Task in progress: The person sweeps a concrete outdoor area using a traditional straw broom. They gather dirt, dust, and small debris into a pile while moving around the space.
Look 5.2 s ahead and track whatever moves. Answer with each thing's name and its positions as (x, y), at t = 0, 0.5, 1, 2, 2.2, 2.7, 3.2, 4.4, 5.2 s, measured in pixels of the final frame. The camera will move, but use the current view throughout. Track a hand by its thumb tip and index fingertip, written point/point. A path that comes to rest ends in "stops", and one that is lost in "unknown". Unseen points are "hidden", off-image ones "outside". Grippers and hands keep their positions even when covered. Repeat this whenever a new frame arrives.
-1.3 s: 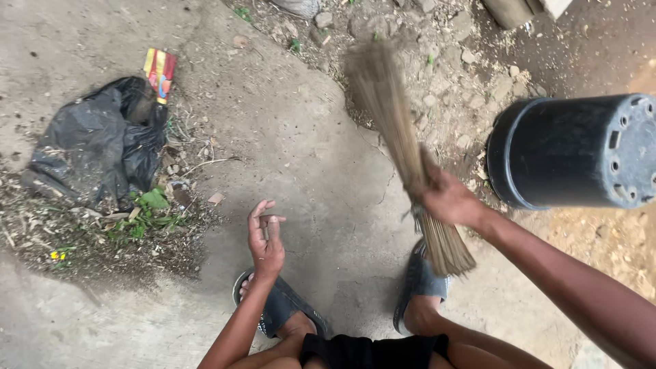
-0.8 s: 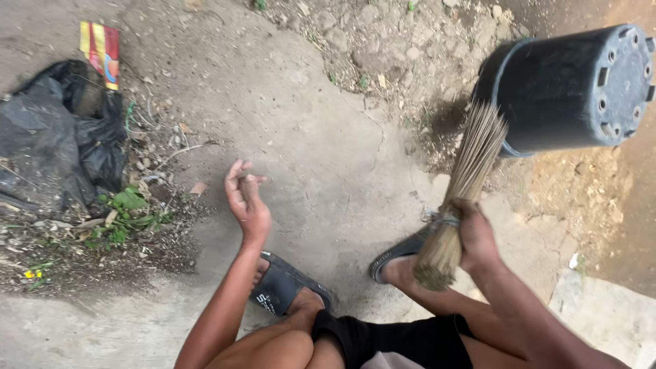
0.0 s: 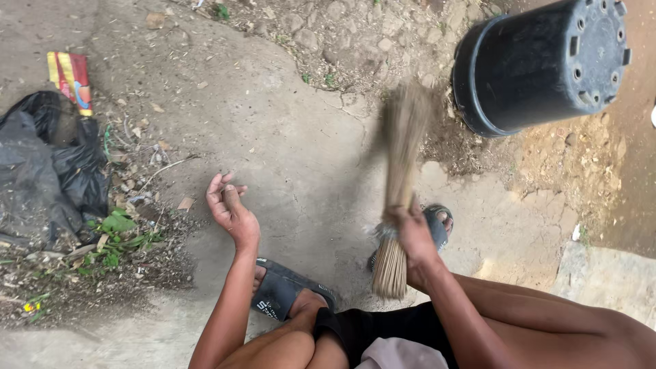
straw hand broom: (401, 190) (443, 215) (522, 102) (581, 201) (568, 182) (478, 180) (393, 180) (403, 195) (409, 160)
black plastic bucket: (538, 67) (538, 67) (528, 11) (545, 14) stops
left hand: (229, 188)/(221, 175) (257, 191)/(253, 178) (247, 192)/(242, 180) (223, 192)/(212, 181) (223, 205)/(216, 193) (266, 218)/(262, 204) (319, 240)/(325, 210) (215, 173)/(202, 166) (324, 228)/(314, 194)
right hand: (396, 212)/(405, 199) (438, 213)/(435, 205) (504, 125)/(506, 117) (564, 211)/(590, 189) (549, 192)/(568, 189) (491, 220)/(503, 186) (436, 230)/(439, 188) (443, 249)/(444, 213) (440, 220)/(445, 174)

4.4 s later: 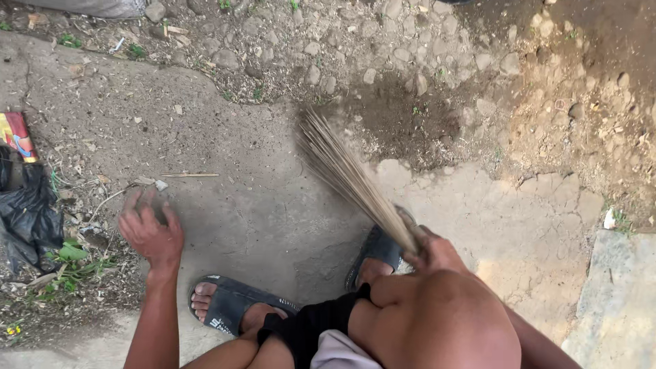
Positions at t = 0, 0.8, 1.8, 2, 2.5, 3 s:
straw hand broom: (369, 197) (360, 160) (309, 179) (318, 135) (172, 218) (195, 236)
left hand: (167, 197)/(153, 191) (290, 239)/(274, 206) (268, 220)/(247, 191) (267, 223)/(243, 192) (216, 221)/(219, 210) (214, 229)/(207, 241)
right hand: (416, 251)/(415, 211) (401, 220)/(400, 170) (365, 212)/(354, 170) (349, 191)/(350, 153) (327, 126)/(323, 121) (323, 95)/(329, 97)

